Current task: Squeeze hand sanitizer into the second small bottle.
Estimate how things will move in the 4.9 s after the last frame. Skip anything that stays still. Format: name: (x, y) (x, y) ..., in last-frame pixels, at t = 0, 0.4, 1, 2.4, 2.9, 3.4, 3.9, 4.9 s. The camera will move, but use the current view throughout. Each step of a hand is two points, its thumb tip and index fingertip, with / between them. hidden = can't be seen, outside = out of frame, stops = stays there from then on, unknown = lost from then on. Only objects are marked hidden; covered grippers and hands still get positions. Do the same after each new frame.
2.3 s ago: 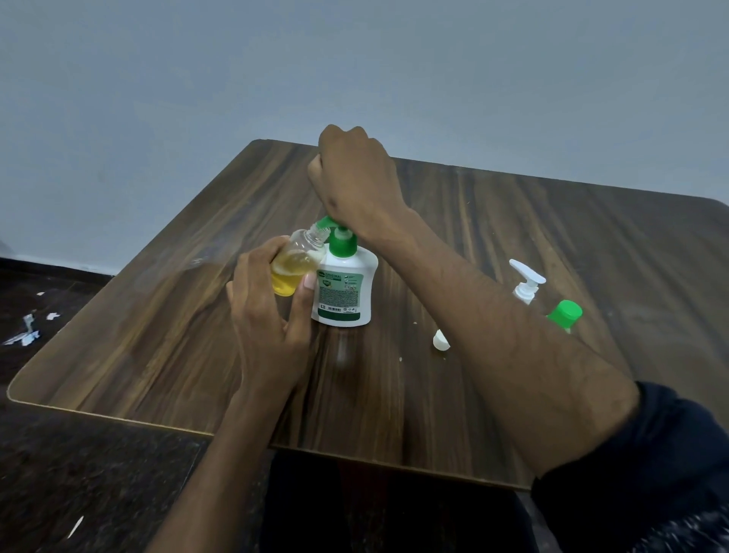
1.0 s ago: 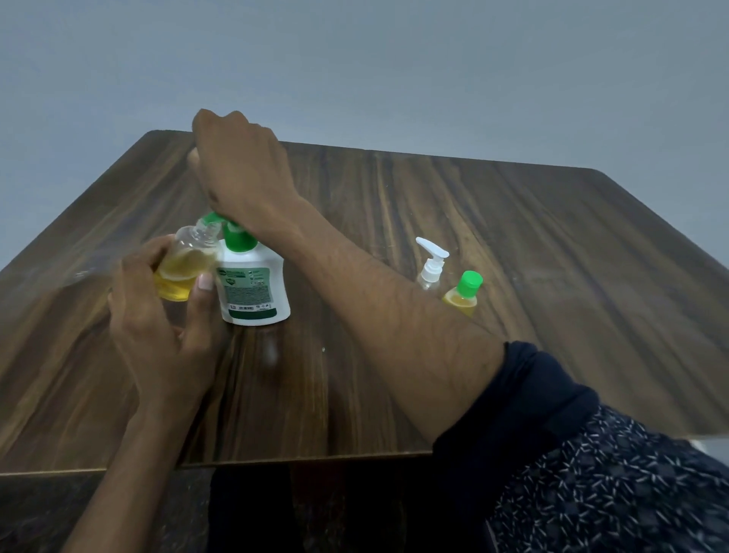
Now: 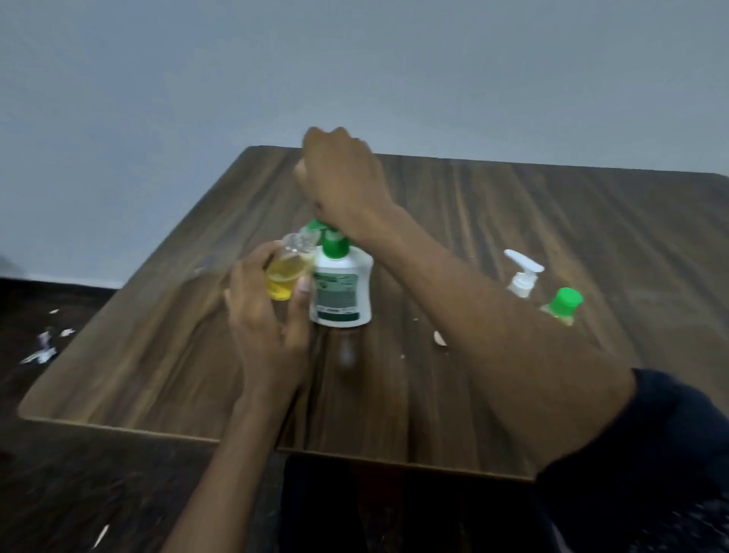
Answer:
right hand: (316, 157)/(314, 158) (314, 162)/(321, 173) (314, 163)/(318, 168) (315, 167)/(321, 176) (313, 169)/(320, 179) stops

